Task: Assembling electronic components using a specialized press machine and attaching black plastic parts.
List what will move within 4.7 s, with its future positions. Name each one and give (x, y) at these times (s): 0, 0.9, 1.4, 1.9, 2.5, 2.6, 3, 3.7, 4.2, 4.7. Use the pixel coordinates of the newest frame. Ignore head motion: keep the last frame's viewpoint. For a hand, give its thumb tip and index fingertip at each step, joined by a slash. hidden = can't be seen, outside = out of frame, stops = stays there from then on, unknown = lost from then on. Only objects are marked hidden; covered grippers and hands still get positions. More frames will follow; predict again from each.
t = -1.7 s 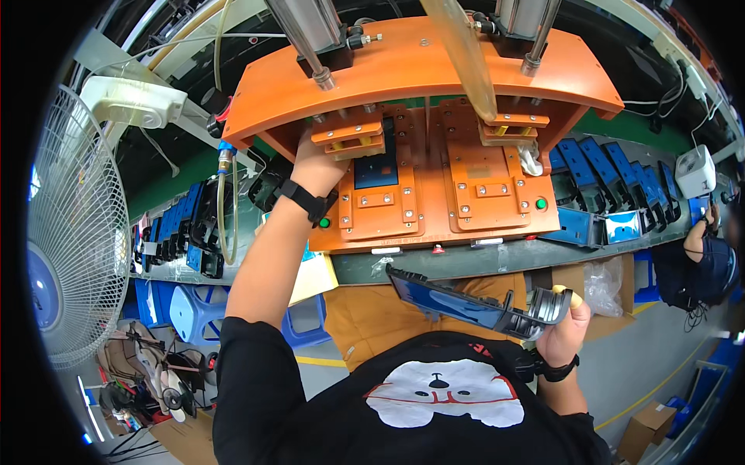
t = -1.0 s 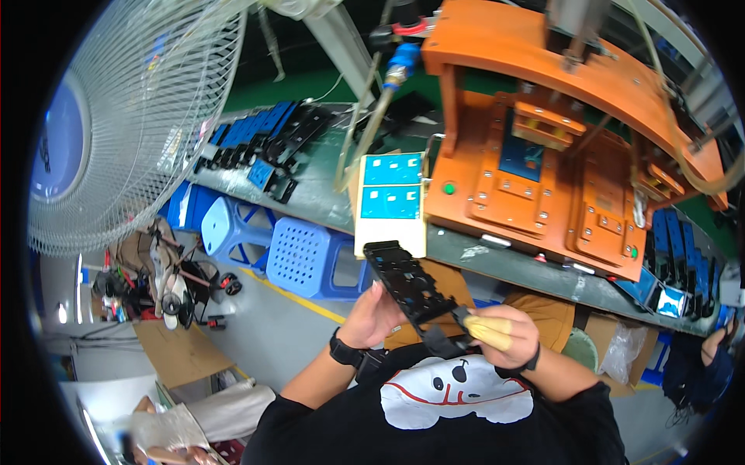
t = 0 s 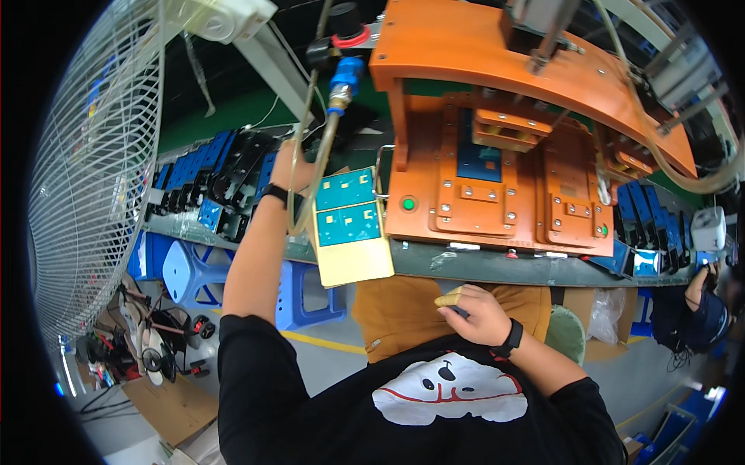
black plastic housing: hidden (450, 254) (476, 162) (481, 178) (481, 178) (481, 178) (481, 178) (481, 178) (483, 173) (602, 276)
blue adhesive film: (348, 224) (348, 224) (348, 224) (348, 224) (348, 223) (348, 223) (340, 219) (232, 227) (333, 305) (473, 193)
left hand: (319, 162)/(302, 138) (396, 333)/(425, 303) (411, 299)/(418, 273) (385, 263)/(374, 243) (381, 240)/(362, 215) (378, 239)/(363, 218) (365, 237)/(354, 223) (206, 240)/(213, 235) (301, 310)/(305, 285) (458, 153)/(455, 132)
right hand: (442, 312)/(439, 305) (469, 326)/(459, 312) (473, 233)/(482, 169) (394, 288)/(403, 221) (399, 298)/(390, 277) (395, 300)/(385, 278) (383, 302)/(374, 272) (387, 303)/(376, 271) (487, 230)/(491, 202) (669, 312)/(662, 295)

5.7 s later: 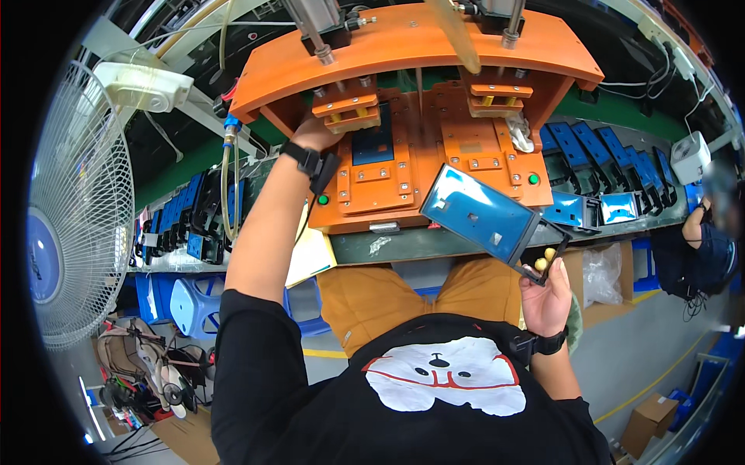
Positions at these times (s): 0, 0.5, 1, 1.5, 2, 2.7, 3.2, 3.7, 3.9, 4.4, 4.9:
black plastic housing: (491, 221) (443, 247) (256, 254) (286, 160) (296, 155) stops
black plastic housing: (214, 196) (214, 196) (214, 196) (214, 196) (220, 183) (219, 178) (229, 179) (224, 188) stops
left hand: (353, 118)/(355, 97) (347, 319)/(343, 295) (264, 263)/(256, 240) (281, 181)/(275, 150) (229, 189)/(220, 178) (222, 175)/(218, 176) (230, 193)/(219, 185) (327, 143)/(327, 139) (357, 92)/(360, 92) (309, 148)/(313, 147) (283, 132)/(287, 139)
right hand: (560, 260)/(551, 251) (510, 322)/(522, 288) (328, 317)/(319, 291) (381, 311)/(381, 297) (386, 311)/(386, 298) (377, 312)/(379, 300) (375, 310)/(377, 299) (399, 307)/(399, 294) (417, 299)/(417, 286) (442, 290)/(459, 288) (386, 295)/(382, 279)

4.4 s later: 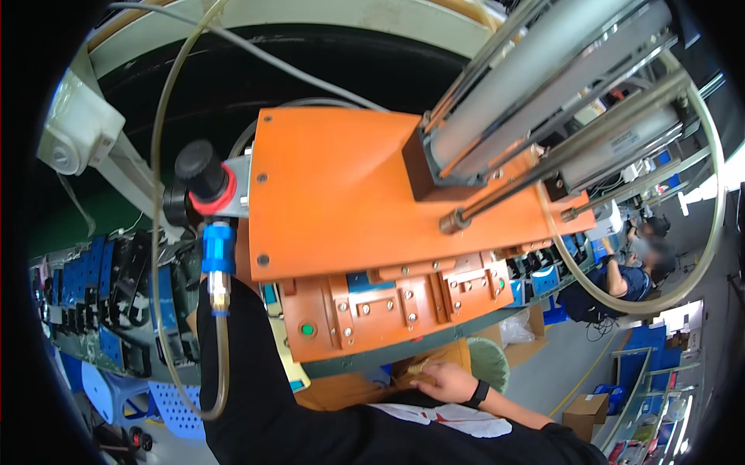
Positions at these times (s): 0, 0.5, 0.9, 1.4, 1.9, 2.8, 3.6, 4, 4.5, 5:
black plastic housing: hidden (225, 205) (256, 360) (375, 319) (363, 270) (376, 292) (376, 292) (376, 292) (376, 292) (374, 277)
blue adhesive film: (229, 307) (229, 307) (229, 307) (229, 307) (229, 307) (253, 389) (330, 416) (357, 411) (329, 375) (352, 373)
yellow backing sheet: (285, 349) (285, 349) (285, 349) (285, 349) (251, 350) (248, 409) (363, 436) (408, 390) (469, 391) (469, 391)
left hand: (247, 239)/(251, 237) (218, 218)/(221, 226) (295, 405)/(286, 388) (312, 372)/(290, 358) (293, 363)/(283, 355) (257, 401)/(249, 395) (352, 433)/(327, 420) (322, 430)/(327, 414) (311, 391)/(309, 374) (334, 363)/(332, 345)
right hand: (415, 385)/(427, 378) (377, 407)/(366, 392) (321, 430)/(304, 411) (427, 365)/(421, 360) (395, 314)/(398, 305) (310, 378)/(297, 337) (363, 428)/(338, 411) (442, 389)/(432, 380) (487, 354)/(496, 348) (383, 323)/(379, 315)

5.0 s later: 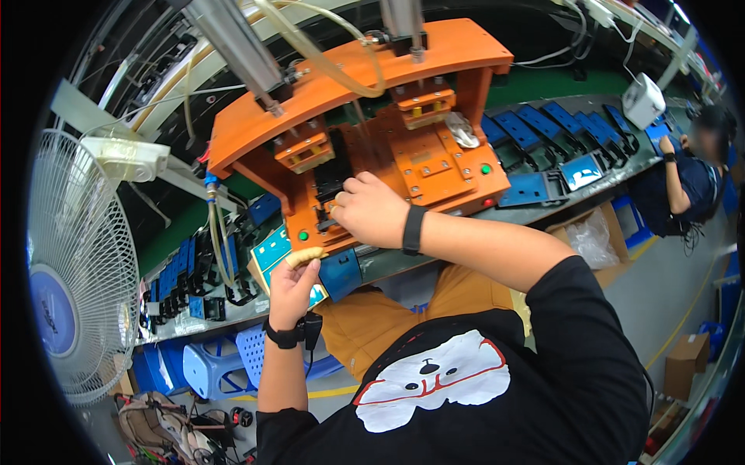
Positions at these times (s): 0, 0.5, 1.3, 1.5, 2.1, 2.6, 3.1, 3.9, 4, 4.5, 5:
black plastic housing: (332, 186) (500, 227) (510, 235) (474, 261) (337, 328) (227, 337) (208, 284) (212, 275) stops
blue adhesive film: (339, 273) (334, 190) (329, 176) stops
left hand: (317, 262)/(317, 249) (309, 163)/(308, 150) (314, 158)/(311, 141) (312, 162)/(308, 151) (327, 344)/(334, 329) (247, 334)/(230, 321) (223, 294)/(211, 280) (224, 278)/(212, 269) (225, 277)/(214, 268) (224, 263)/(206, 260) (210, 258)/(196, 248)
right hand: (350, 222)/(347, 217) (571, 230)/(553, 219) (579, 240)/(560, 240) (535, 256)/(520, 255) (391, 325)/(381, 320) (347, 337)/(333, 324) (356, 300)/(352, 295) (351, 320)/(349, 313) (352, 321)/(349, 314) (359, 324)/(357, 316) (362, 315)/(361, 305)

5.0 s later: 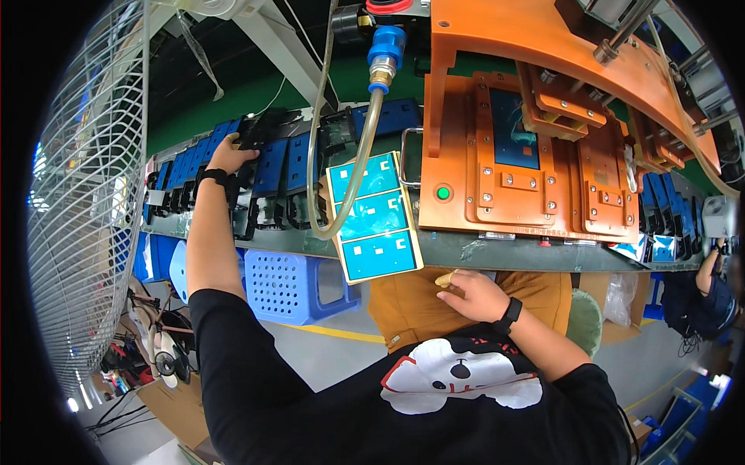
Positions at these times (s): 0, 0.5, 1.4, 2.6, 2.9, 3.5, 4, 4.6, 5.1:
black plastic housing: (253, 137) (246, 143) (408, 327) (526, 171) stops
left hand: (257, 151)/(241, 133) (250, 151)/(243, 139) (376, 355)/(413, 303) (445, 230)/(450, 199) (379, 113)/(377, 103) (561, 80)/(558, 65) (464, 102)/(466, 91) (314, 123)/(316, 112) (323, 153)/(322, 145)
right hand: (443, 296)/(443, 283) (444, 294)/(444, 283) (449, 380)/(429, 366) (543, 276)/(549, 236) (524, 320)/(525, 311) (538, 309)/(537, 304) (562, 303)/(560, 297) (659, 238)/(655, 234) (594, 98)/(610, 91)

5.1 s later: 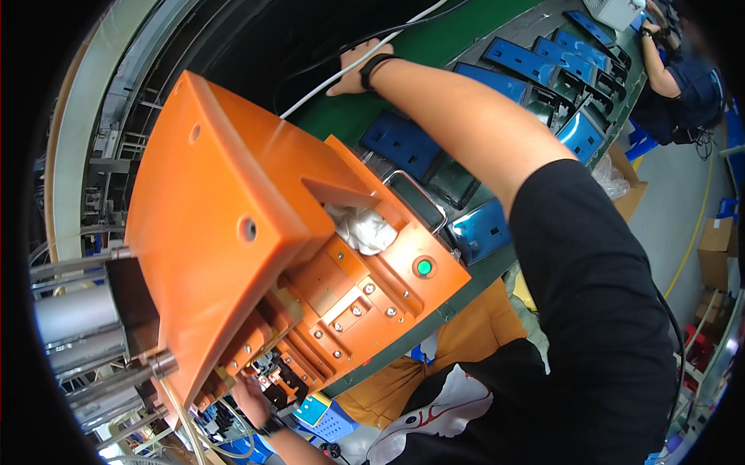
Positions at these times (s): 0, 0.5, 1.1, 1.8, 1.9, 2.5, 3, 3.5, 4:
black plastic housing: (277, 378) (277, 378) (277, 378) outside outside (212, 375) (212, 368) (213, 375) (213, 375)
left hand: (234, 380)/(233, 368) (276, 399)/(259, 385) (290, 392)/(269, 381) outside/(318, 439) outside/(312, 437) (221, 377)/(220, 371) (223, 369)/(206, 363) (225, 364)/(226, 361) (251, 379)/(246, 373)
right hand: (329, 95)/(342, 55) (408, 22)/(435, 2) (419, 317)/(423, 296) outside outside (366, 397)/(365, 392) (360, 393)/(362, 387) (358, 396)/(356, 390) (356, 395)/(353, 389)

